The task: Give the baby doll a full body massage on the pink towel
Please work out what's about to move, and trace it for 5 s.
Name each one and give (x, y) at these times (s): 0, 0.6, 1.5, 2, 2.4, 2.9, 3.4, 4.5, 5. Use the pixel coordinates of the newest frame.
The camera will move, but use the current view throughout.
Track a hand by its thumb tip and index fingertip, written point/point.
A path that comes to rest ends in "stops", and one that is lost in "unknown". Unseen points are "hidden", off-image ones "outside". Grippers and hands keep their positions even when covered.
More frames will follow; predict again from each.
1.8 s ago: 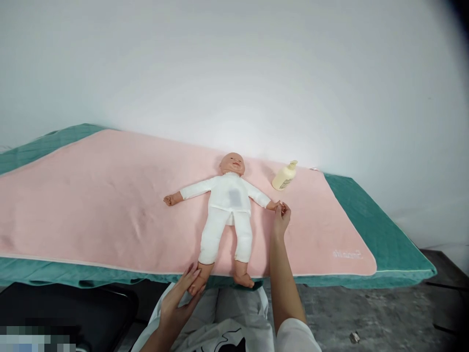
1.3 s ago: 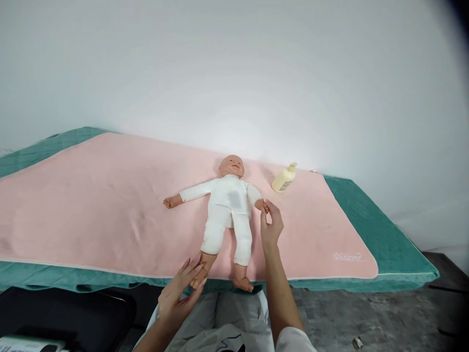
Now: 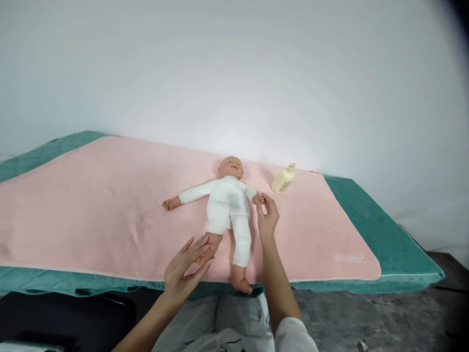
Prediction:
left hand: (208, 258)/(208, 248) (204, 284)/(207, 275) (190, 288)/(189, 274) (199, 257)/(194, 240) (217, 240)/(219, 225) (212, 245)/(212, 228) (196, 277)/(194, 257) (191, 288)/(187, 271) (205, 264)/(202, 247)
right hand: (260, 202)/(262, 194) (281, 198)/(282, 201) (280, 198)/(280, 197) (255, 206)/(256, 197) (244, 212)/(241, 204) (253, 207)/(255, 197) (279, 200)/(283, 199) (282, 202)/(285, 201) (265, 205)/(267, 195)

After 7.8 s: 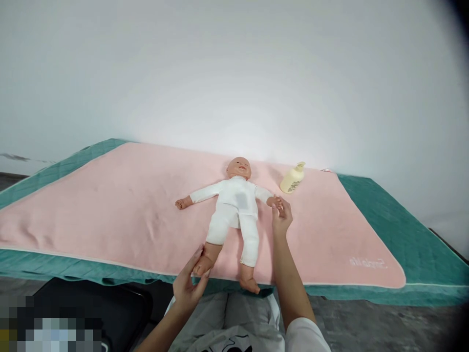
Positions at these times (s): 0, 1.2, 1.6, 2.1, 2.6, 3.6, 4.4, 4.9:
left hand: (204, 270)/(197, 253) (209, 255)/(200, 234) (203, 282)/(197, 263) (202, 290)/(197, 273) (200, 287)/(197, 271) (220, 239)/(219, 223) (209, 261)/(205, 241) (203, 289)/(198, 269)
right hand: (274, 204)/(278, 198) (272, 206)/(276, 199) (289, 205)/(289, 203) (288, 204)/(290, 207) (288, 205)/(292, 203) (251, 216)/(247, 208) (275, 205)/(279, 198) (288, 204)/(288, 203)

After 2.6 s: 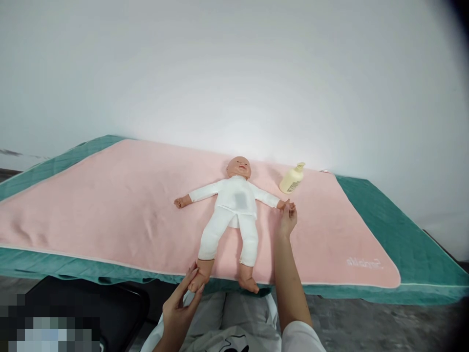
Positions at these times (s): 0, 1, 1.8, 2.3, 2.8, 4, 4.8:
left hand: (199, 286)/(196, 270) (220, 238)/(219, 223) (208, 260)/(205, 240) (202, 289)/(197, 268) (183, 296)/(180, 274) (183, 187)/(180, 185) (229, 195)/(232, 190)
right hand: (288, 205)/(291, 203) (251, 215)/(247, 207) (275, 205)/(278, 198) (287, 204)/(287, 203) (293, 222)/(302, 218) (252, 284)/(268, 271) (262, 239)/(273, 225)

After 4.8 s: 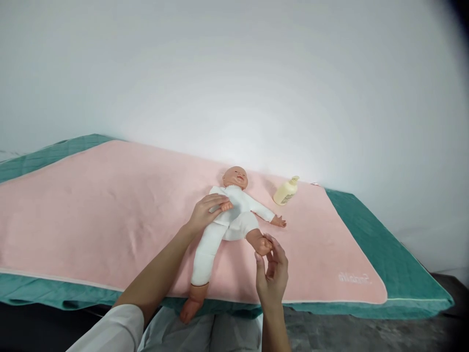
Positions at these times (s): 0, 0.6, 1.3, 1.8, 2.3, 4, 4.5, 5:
left hand: (225, 207)/(228, 201) (223, 208)/(227, 204) (177, 190)/(176, 190) (180, 194)/(177, 194) (199, 192)/(194, 185) (176, 191)/(177, 193) (178, 189)/(177, 190) (212, 202)/(210, 194)
right hand: (260, 255)/(271, 240) (258, 245)/(266, 230) (254, 299)/(268, 284) unknown

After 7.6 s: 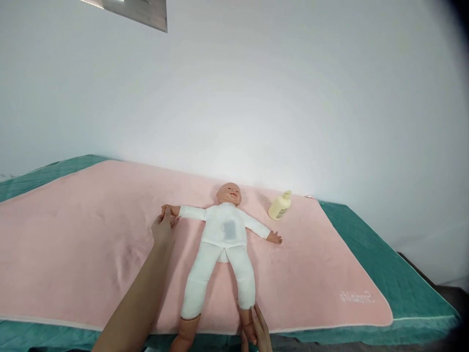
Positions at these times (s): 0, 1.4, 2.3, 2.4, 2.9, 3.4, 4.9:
left hand: (169, 209)/(172, 211) (217, 234)/(221, 231) (187, 209)/(182, 204) (182, 208)/(178, 204) (170, 211)/(171, 213) (183, 209)/(179, 206) (203, 221)/(202, 211)

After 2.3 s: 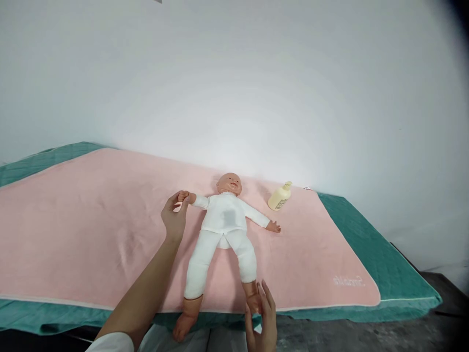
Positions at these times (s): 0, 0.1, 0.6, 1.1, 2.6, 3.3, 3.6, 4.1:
left hand: (187, 198)/(182, 192) (182, 196)/(178, 192) (169, 199)/(171, 202) (183, 197)/(179, 195) (204, 209)/(202, 200) (163, 202)/(168, 203) (165, 204)/(166, 204) (186, 198)/(178, 193)
right hand: (252, 306)/(259, 288) (250, 311)/(256, 293) (250, 310)/(253, 293) (267, 298)/(278, 281) (259, 272)/(271, 259) (246, 311)/(252, 299) (246, 310)/(251, 297) (264, 299)/(277, 285)

